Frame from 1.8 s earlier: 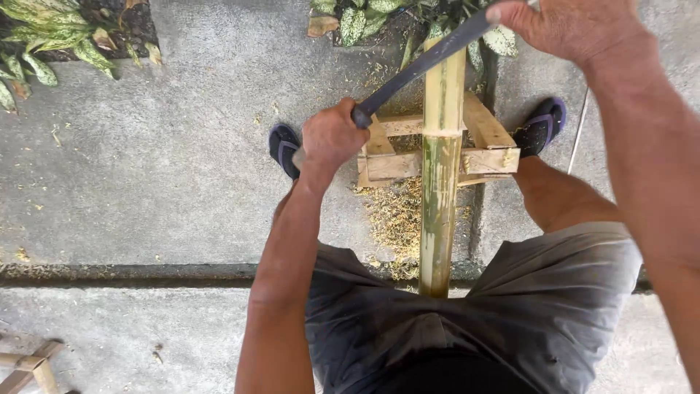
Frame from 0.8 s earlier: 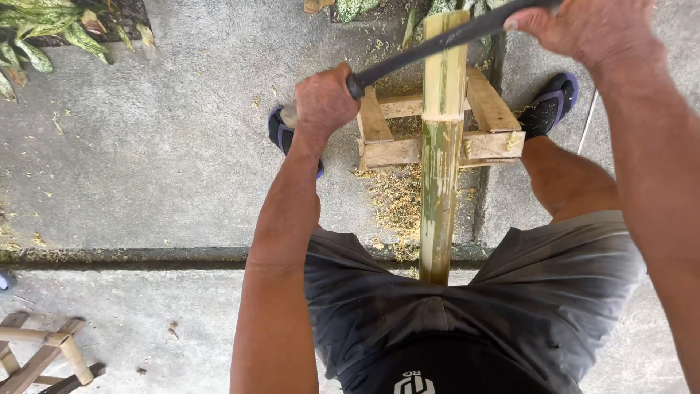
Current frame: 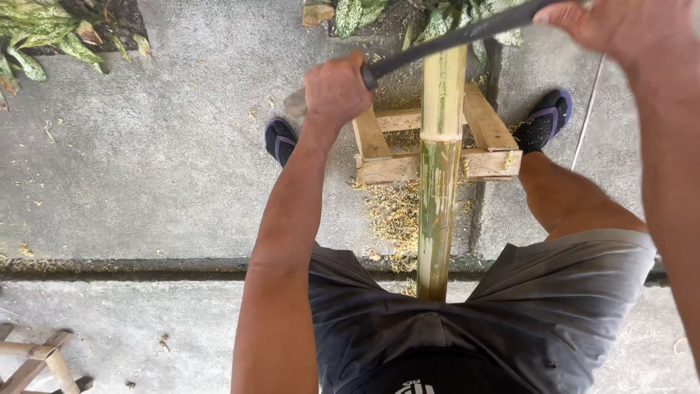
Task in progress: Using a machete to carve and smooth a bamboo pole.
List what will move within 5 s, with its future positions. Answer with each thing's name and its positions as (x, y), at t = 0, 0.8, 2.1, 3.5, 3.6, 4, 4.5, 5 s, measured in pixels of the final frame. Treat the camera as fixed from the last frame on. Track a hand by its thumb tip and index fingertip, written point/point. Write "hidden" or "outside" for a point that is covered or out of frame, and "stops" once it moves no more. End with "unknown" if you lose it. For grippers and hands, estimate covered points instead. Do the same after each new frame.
machete with wooden handle: (468, 33) (435, 52) (413, 51) (465, 27) (475, 25) (478, 53) (481, 59) (481, 66)
left hand: (364, 78)/(357, 74) (346, 117)/(332, 96) (349, 102)/(320, 119) (404, 56)/(368, 77) (405, 53)/(368, 78) (399, 76)/(359, 95) (405, 68)/(363, 88) (401, 87)/(363, 104)
right hand: (553, 27)/(595, 1) (487, 44)/(527, 38) (456, 43)/(489, 29) unknown

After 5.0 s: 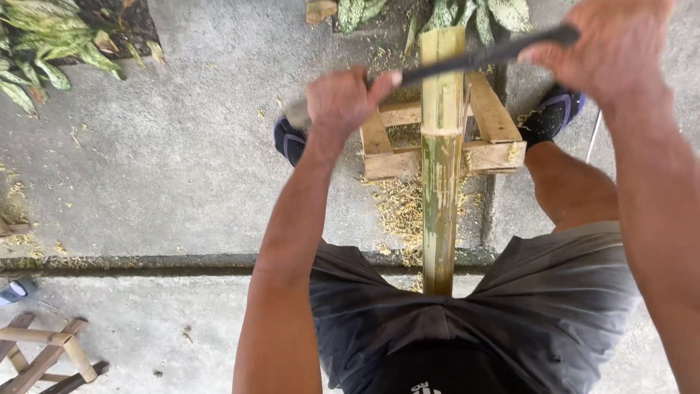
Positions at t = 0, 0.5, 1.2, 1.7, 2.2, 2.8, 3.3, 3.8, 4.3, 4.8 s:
machete with wooden handle: (475, 60) (469, 92) (470, 109) (460, 113) (461, 14) (465, 24) (459, 23) (464, 35) (462, 37) (468, 80)
left hand: (394, 83)/(360, 101) (395, 103)/(362, 113) (401, 118)/(370, 121) (390, 117)/(361, 121) (384, 46)/(359, 59) (388, 49)/(359, 67) (384, 50)/(356, 68) (380, 62)/(358, 79) (383, 64)/(358, 80) (384, 98)/(359, 108)
right hand: (538, 60)/(585, 53) (537, 101)/(579, 88) (528, 108)/(574, 114) (522, 133)/(561, 125) (527, 14)/outside (542, 21)/(590, 13) (520, 26)/(560, 3) (522, 22)/outside (529, 44)/(580, 36) (517, 77)/(586, 75)

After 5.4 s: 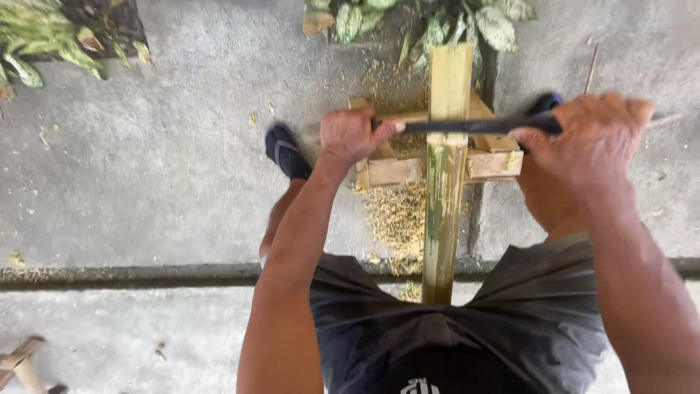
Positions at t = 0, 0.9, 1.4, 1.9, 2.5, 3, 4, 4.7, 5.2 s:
machete with wooden handle: (476, 127) (478, 70) (479, 63) (476, 80) (487, 46) (489, 91) (479, 115) (479, 49) (474, 125)
left hand: (397, 130)/(369, 133) (409, 84)/(369, 97) (400, 87)/(368, 108) (399, 95)/(364, 113) (416, 62)/(376, 79) (410, 97)/(372, 116) (407, 116)/(371, 124) (397, 69)/(368, 84) (396, 126)/(366, 127)
right hand: (526, 128)/(576, 134) (547, 89)/(592, 80) (527, 71)/(565, 64) (523, 80)/(566, 62) (555, 63)/(591, 50) (539, 94)/(576, 94) (539, 131)/(574, 131) (539, 54)/(600, 48) (520, 132)/(565, 139)

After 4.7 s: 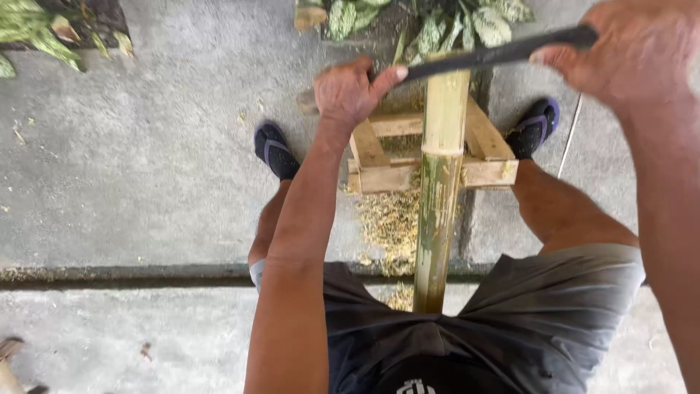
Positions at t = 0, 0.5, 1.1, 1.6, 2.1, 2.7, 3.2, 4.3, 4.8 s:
machete with wooden handle: (488, 56) (481, 138) (486, 145) (468, 177) (489, 173) (454, 135) (467, 98) (468, 83) (475, 77)
left hand: (400, 77)/(368, 89) (399, 138)/(366, 135) (396, 137)/(366, 133) (401, 178)/(360, 175) (403, 212)/(377, 194) (384, 153)/(361, 153) (386, 102)/(366, 110) (385, 97)/(369, 95) (384, 96)/(372, 101)
right hand: (551, 63)/(616, 59) (529, 146)/(575, 154) (532, 155)/(592, 169) (516, 194)/(548, 183) (535, 170)/(563, 156) (512, 117)/(507, 105) (534, 81)/(530, 70) (524, 62)/(525, 65) (538, 57)/(541, 59)

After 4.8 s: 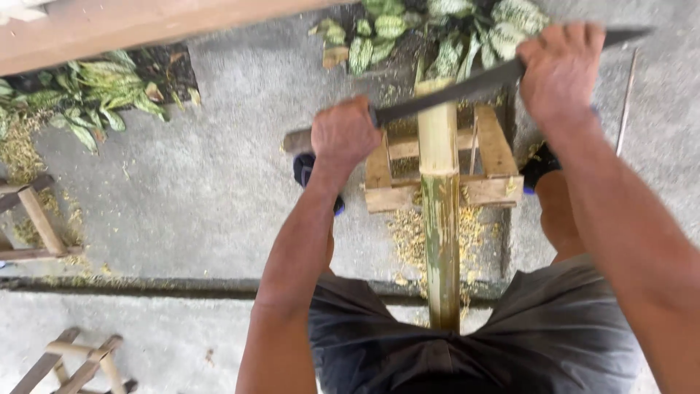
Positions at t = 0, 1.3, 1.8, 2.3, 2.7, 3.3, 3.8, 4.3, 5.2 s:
machete with wooden handle: (462, 89) (458, 84) (462, 86) (464, 83) (466, 92) (467, 75) (465, 75) (467, 75) (461, 88)
left hand: (373, 112)/(363, 116) (365, 112)/(359, 111) (361, 120)/(359, 115) (362, 114)/(361, 119) (370, 116)/(361, 114) (366, 113)/(361, 117) (376, 126)/(363, 118) (376, 121)/(365, 117) (372, 125)/(365, 113)
right hand: (531, 64)/(535, 67) (531, 61)/(527, 48) (546, 57)/(544, 39) (553, 59)/(543, 51) (548, 56)/(544, 50) (553, 38)/(552, 28) (554, 41)/(544, 27) (540, 35)/(555, 38) (528, 37)/(529, 38)

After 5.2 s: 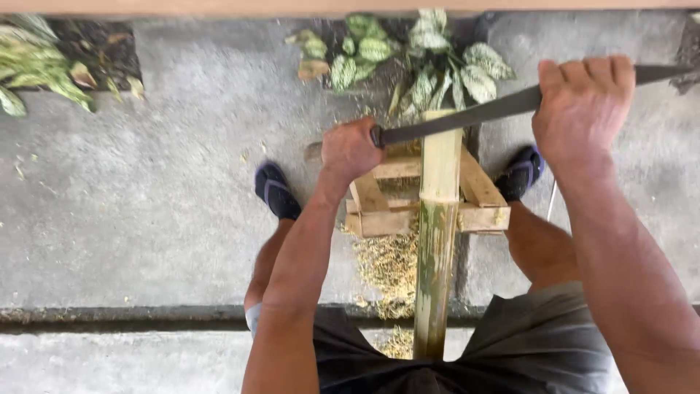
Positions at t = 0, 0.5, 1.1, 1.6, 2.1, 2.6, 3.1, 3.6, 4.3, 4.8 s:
machete with wooden handle: (481, 113) (487, 113) (475, 112) (480, 115) (473, 117) (469, 125) (451, 132) (457, 131) (413, 96) (354, 176)
left hand: (381, 139)/(374, 125) (388, 140)/(375, 120) (380, 127)/(374, 131) (383, 132)/(380, 122) (379, 130)/(372, 124) (380, 130)/(378, 125) (390, 138)/(379, 133) (384, 136)/(380, 138) (371, 176)/(356, 166) (368, 276)/(359, 273)
right hand: (553, 75)/(553, 75) (558, 84)/(557, 83) (541, 98)/(546, 90) (545, 94)/(548, 91) (542, 96)/(541, 95) (535, 100)/(535, 96) (514, 118)/(515, 105) (526, 109)/(520, 107) (494, 117)/(551, 69) (493, 90)/(495, 79)

